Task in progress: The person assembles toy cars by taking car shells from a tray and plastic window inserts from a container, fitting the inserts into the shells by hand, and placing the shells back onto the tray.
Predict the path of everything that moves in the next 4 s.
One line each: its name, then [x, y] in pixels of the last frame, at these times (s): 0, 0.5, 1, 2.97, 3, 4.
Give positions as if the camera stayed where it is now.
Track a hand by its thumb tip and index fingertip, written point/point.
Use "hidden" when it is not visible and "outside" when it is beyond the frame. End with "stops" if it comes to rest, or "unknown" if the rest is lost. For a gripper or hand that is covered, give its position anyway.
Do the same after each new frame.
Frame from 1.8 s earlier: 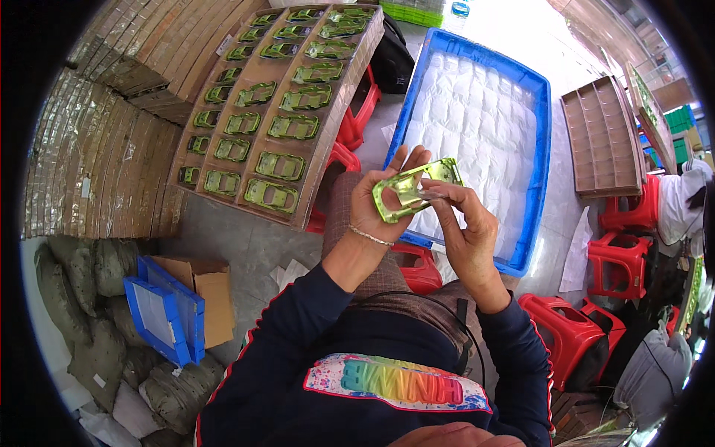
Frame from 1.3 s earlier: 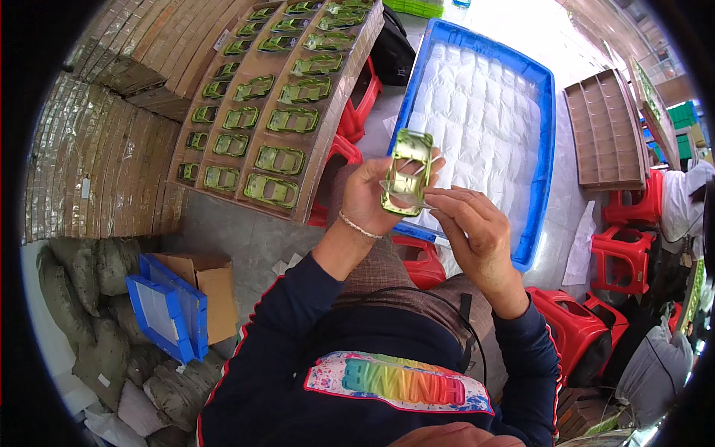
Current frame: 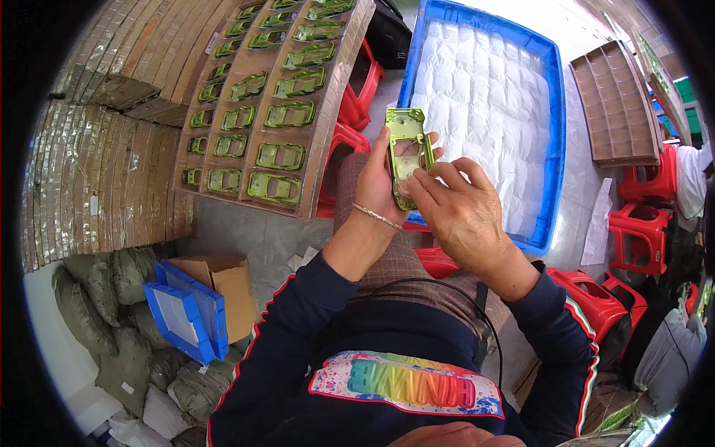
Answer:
green toy car shell: [409, 158] [413, 150] [414, 148] [424, 147] [424, 147] [393, 133]
clear plastic window insert: [409, 168] [412, 160] [414, 155] [421, 149] [420, 148] [398, 136]
left hand: [380, 130]/[421, 127] [383, 120]/[425, 115] [382, 119]/[424, 113] [406, 162]/[404, 103] [407, 162]/[405, 104] [400, 138]/[391, 120]
right hand: [429, 207]/[420, 185] [430, 199]/[426, 183] [437, 196]/[428, 175] [416, 162]/[426, 156] [417, 162]/[428, 156] [413, 148]/[418, 139]

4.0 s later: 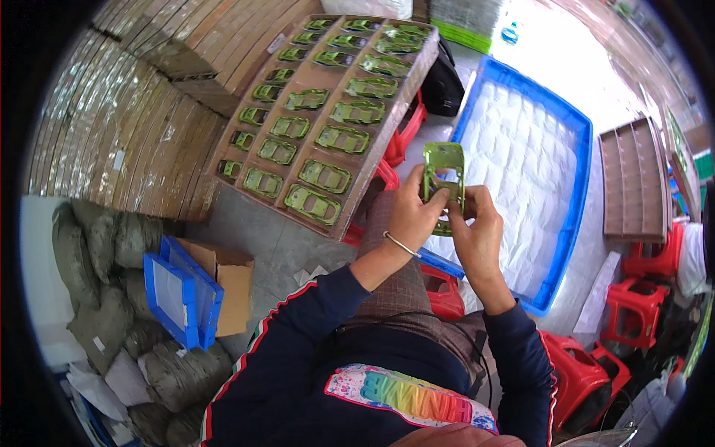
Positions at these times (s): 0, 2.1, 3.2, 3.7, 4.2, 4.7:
green toy car shell: [444, 187] [324, 76] stops
green toy car shell: [333, 58] [314, 62] [377, 92] [453, 163] [449, 194] [452, 208]
clear plastic window insert: hidden hidden [530, 107] [529, 160] [458, 204] [451, 215]
left hand: [445, 191]/[440, 172] [313, 60]/[305, 53] [358, 87]/[383, 80] [432, 143]/[466, 151] [418, 156]/[466, 173] [425, 168]/[466, 179]
right hand: [454, 202]/[461, 195] [525, 158]/[521, 157] [528, 121]/[535, 111] [529, 171]/[526, 167] [482, 229]/[484, 220] [462, 253]/[455, 238]

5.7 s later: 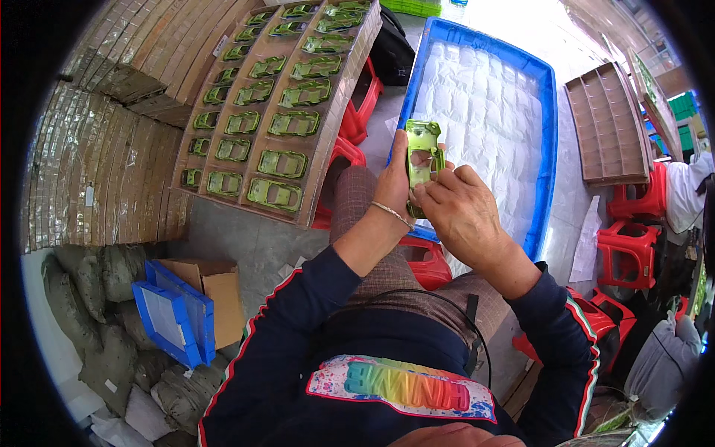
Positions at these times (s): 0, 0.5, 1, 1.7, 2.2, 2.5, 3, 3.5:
green toy car shell: [423, 167] [427, 166] [417, 150] [434, 158] [428, 151] [418, 153] [420, 146] [399, 121]
clear plastic window insert: [421, 172] [425, 169] [415, 156] [432, 159] [426, 152] [419, 155] [420, 148] [400, 124]
left hand: [395, 133]/[435, 139] [403, 132]/[439, 140] [413, 161]/[422, 127] [420, 171]/[419, 124] [425, 164]/[419, 127] [420, 157]/[415, 135] [421, 148]/[418, 131] [404, 121]/[397, 114]
right hand: [432, 211]/[423, 200] [444, 202]/[432, 196] [462, 182]/[445, 159] [427, 172]/[436, 167] [430, 169]/[435, 161] [432, 171]/[436, 161] [433, 161]/[437, 154] [409, 135]/[412, 123]

